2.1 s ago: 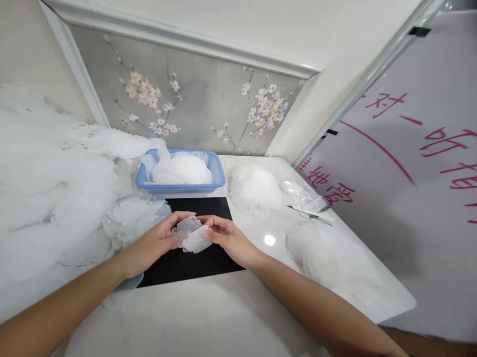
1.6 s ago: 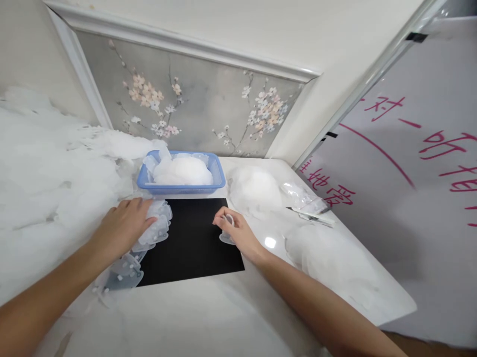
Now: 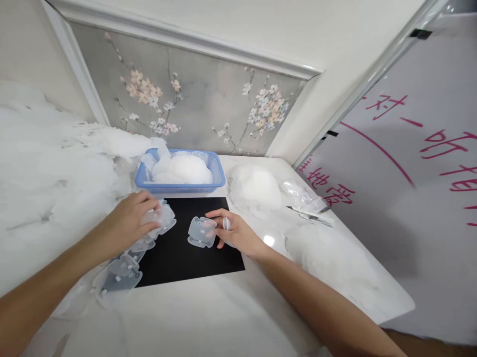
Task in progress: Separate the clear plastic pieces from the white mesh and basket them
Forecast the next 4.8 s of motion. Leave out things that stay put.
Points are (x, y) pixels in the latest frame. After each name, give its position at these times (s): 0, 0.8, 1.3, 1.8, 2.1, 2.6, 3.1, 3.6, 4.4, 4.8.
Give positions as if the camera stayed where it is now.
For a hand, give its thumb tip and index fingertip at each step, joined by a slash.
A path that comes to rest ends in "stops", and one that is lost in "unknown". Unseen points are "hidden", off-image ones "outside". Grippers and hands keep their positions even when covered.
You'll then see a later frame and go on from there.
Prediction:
clear plastic piece: (227, 226) (227, 226) (225, 228) (231, 237) (235, 235) (223, 249) (231, 250) (228, 255) (236, 237) (238, 238)
clear plastic piece: (201, 232) (205, 230) (201, 228) (209, 224) (226, 230) (216, 241) (222, 240) (216, 248) hidden hidden
clear plastic piece: (153, 220) (182, 226) (183, 229) (180, 223) (183, 225) (210, 234) (222, 229) hidden hidden hidden
clear plastic piece: hidden hidden hidden hidden hidden hidden (167, 215) (190, 235) (210, 220) (210, 219)
clear plastic piece: hidden hidden hidden hidden hidden hidden hidden (180, 237) (178, 221) (178, 225)
left hand: (161, 220)/(158, 218) (169, 232)/(186, 208) (183, 225)/(180, 233) (178, 216)/(181, 215) (177, 220)/(184, 215) (175, 231)/(181, 215) (167, 219)/(169, 226) (188, 230)/(172, 248) (177, 210)/(177, 217) (174, 215)/(179, 207)
right hand: (212, 233)/(206, 217) (224, 236)/(207, 218) (211, 229)/(211, 229) (215, 217)/(214, 216) (220, 211)/(219, 215) (208, 224)/(214, 228) (208, 226)/(217, 230) (203, 233)/(204, 233) (220, 214)/(214, 214) (227, 220)/(216, 215)

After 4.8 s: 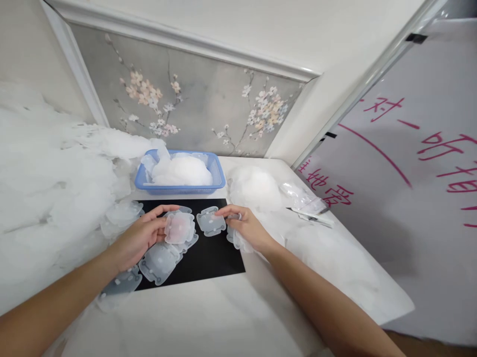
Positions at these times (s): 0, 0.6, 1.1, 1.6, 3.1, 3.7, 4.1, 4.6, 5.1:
clear plastic piece: hidden hidden hidden hidden (172, 227) (177, 233) (183, 229) (178, 223) (179, 222)
clear plastic piece: hidden hidden hidden hidden hidden (186, 231) (203, 230) (212, 221) (211, 223)
left hand: (175, 217)/(180, 209) (170, 230)/(182, 209) (176, 236)/(183, 206) (181, 218)/(182, 223) (168, 233)/(179, 222) (172, 230)/(180, 215) (176, 218)/(170, 222) (176, 214)/(175, 206) (176, 216)/(179, 203)
right hand: (228, 221)/(216, 217) (230, 223)/(218, 222) (227, 224)/(219, 224) (218, 214)/(227, 220) (185, 155)/(185, 156) (182, 232)/(187, 226) (203, 223)/(209, 224) (217, 223)/(217, 226) (218, 219)/(216, 214)

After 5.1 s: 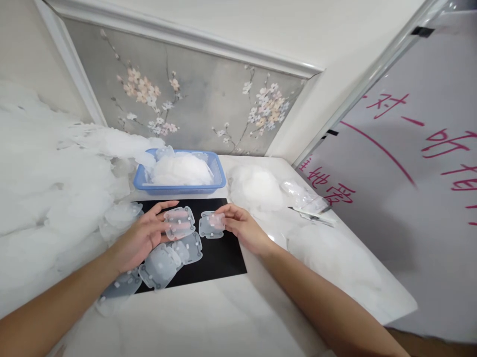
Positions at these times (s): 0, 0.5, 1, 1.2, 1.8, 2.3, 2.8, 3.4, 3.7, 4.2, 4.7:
clear plastic piece: (179, 223) (179, 226) (180, 227) (180, 227) (180, 227) (184, 228) (178, 218) (188, 225) (191, 235) (188, 236) hidden
clear plastic piece: (212, 224) (215, 226) (214, 219) (211, 216) (211, 214) (221, 213) (213, 221) (212, 230) (215, 227) (208, 232) (211, 251)
left hand: (175, 217)/(178, 203) (176, 232)/(182, 206) (175, 231)/(183, 208) (175, 232)/(184, 209) (173, 232)/(183, 209) (185, 232)/(189, 215) (175, 208)/(184, 208) (171, 244)/(191, 212) (186, 234)/(194, 214) (191, 234)/(191, 208) (150, 272)/(162, 261)
right hand: (219, 220)/(217, 215) (216, 224)/(218, 216) (227, 230)/(219, 209) (224, 230)/(217, 208) (227, 233)/(217, 206) (220, 215)/(228, 218) (223, 210)/(220, 210) (216, 218)/(223, 225) (217, 217)/(219, 222) (211, 220)/(218, 227) (193, 257)/(192, 237)

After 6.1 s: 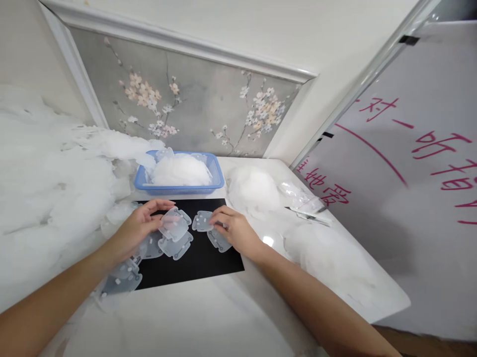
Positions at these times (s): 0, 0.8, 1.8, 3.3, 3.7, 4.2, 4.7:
clear plastic piece: (219, 239) (237, 240) (225, 271) hidden hidden hidden hidden
clear plastic piece: (203, 221) (207, 217) (199, 232) hidden hidden hidden hidden
clear plastic piece: (174, 224) (177, 217) (191, 237) hidden hidden hidden hidden
left hand: (176, 218)/(176, 208) (177, 213)/(180, 203) (195, 235)/(191, 225) (187, 317)/(187, 330) (179, 355)/(188, 332) (179, 346)/(172, 343) (144, 246)/(153, 236)
right hand: (214, 224)/(209, 227) (216, 214)/(214, 218) (195, 234)/(209, 236) (193, 156)/(201, 163) (190, 154)/(195, 148) (188, 155)/(191, 161) (173, 224)/(175, 215)

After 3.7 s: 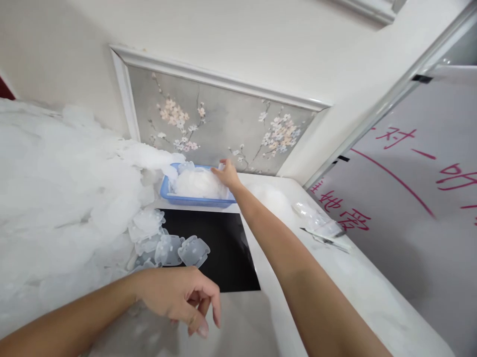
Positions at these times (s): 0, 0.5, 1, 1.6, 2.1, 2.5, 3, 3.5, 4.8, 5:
clear plastic piece: (194, 252) (194, 252) (194, 252) (222, 239) (225, 235) (226, 237) (229, 233) hidden hidden hidden
clear plastic piece: (169, 250) (169, 250) (169, 250) (195, 242) (198, 239) (199, 240) (197, 239) (199, 240) (222, 238) (223, 235)
clear plastic piece: hidden hidden hidden hidden hidden hidden hidden hidden (180, 264) (201, 238)
clear plastic piece: hidden hidden hidden hidden hidden hidden hidden hidden (163, 268) (184, 254)
left hand: (211, 356)/(216, 338) (208, 350)/(200, 347) (169, 249)/(177, 241) (204, 232)/(200, 227) (192, 241)/(204, 214) (188, 249)/(207, 214) (189, 247)/(205, 215) (191, 245)/(205, 215) (178, 261)/(172, 258) (211, 234)/(197, 235)
right hand: (212, 167)/(217, 161) (211, 168)/(212, 173) (197, 231)/(198, 223) (230, 240)/(230, 224) (242, 238)/(235, 220) (242, 241)/(234, 222) (241, 228)/(239, 220) (275, 217)/(261, 206) (239, 215)/(230, 226) (241, 214)/(232, 225)

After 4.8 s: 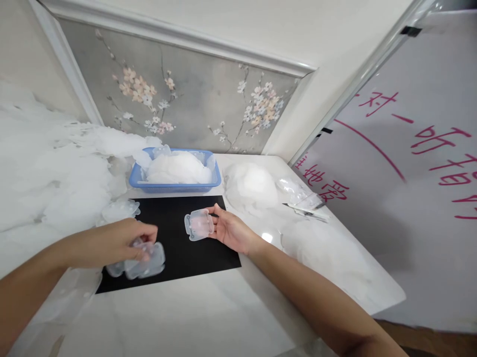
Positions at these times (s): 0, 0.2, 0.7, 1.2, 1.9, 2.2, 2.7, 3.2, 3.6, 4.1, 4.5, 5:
clear plastic piece: (199, 225) (200, 222) (204, 221) (187, 228) (200, 231) (207, 240) (219, 243) (217, 211) (216, 202) (195, 217) (196, 221) hidden
clear plastic piece: (150, 258) (171, 229) (177, 226) (182, 234) (186, 232) (188, 230) (187, 233) (182, 229) (182, 229) (182, 229) (185, 232) hidden
clear plastic piece: (128, 266) (150, 249) (169, 249) (175, 254) (173, 253) (170, 259) (161, 263) (159, 260) (156, 217) (159, 210) (163, 210) (171, 224)
left hand: (147, 256)/(139, 254) (179, 224)/(167, 226) (175, 217)/(183, 218) (183, 247)/(195, 227) (183, 230)/(185, 232) (185, 239)/(181, 243) (181, 235)/(171, 250) (178, 229)/(173, 219) (162, 198)/(161, 201) (159, 211)/(156, 199) (163, 209)/(161, 198) (156, 198)/(171, 201)
right hand: (212, 200)/(205, 213) (215, 199)/(207, 211) (208, 213)/(212, 210) (189, 260)/(178, 222) (192, 243)/(193, 237) (198, 226)/(203, 235) (201, 227)/(207, 238) (217, 211)/(210, 201) (222, 209)/(208, 205) (194, 234)/(186, 225) (194, 230)/(187, 231) (263, 186)/(256, 187)

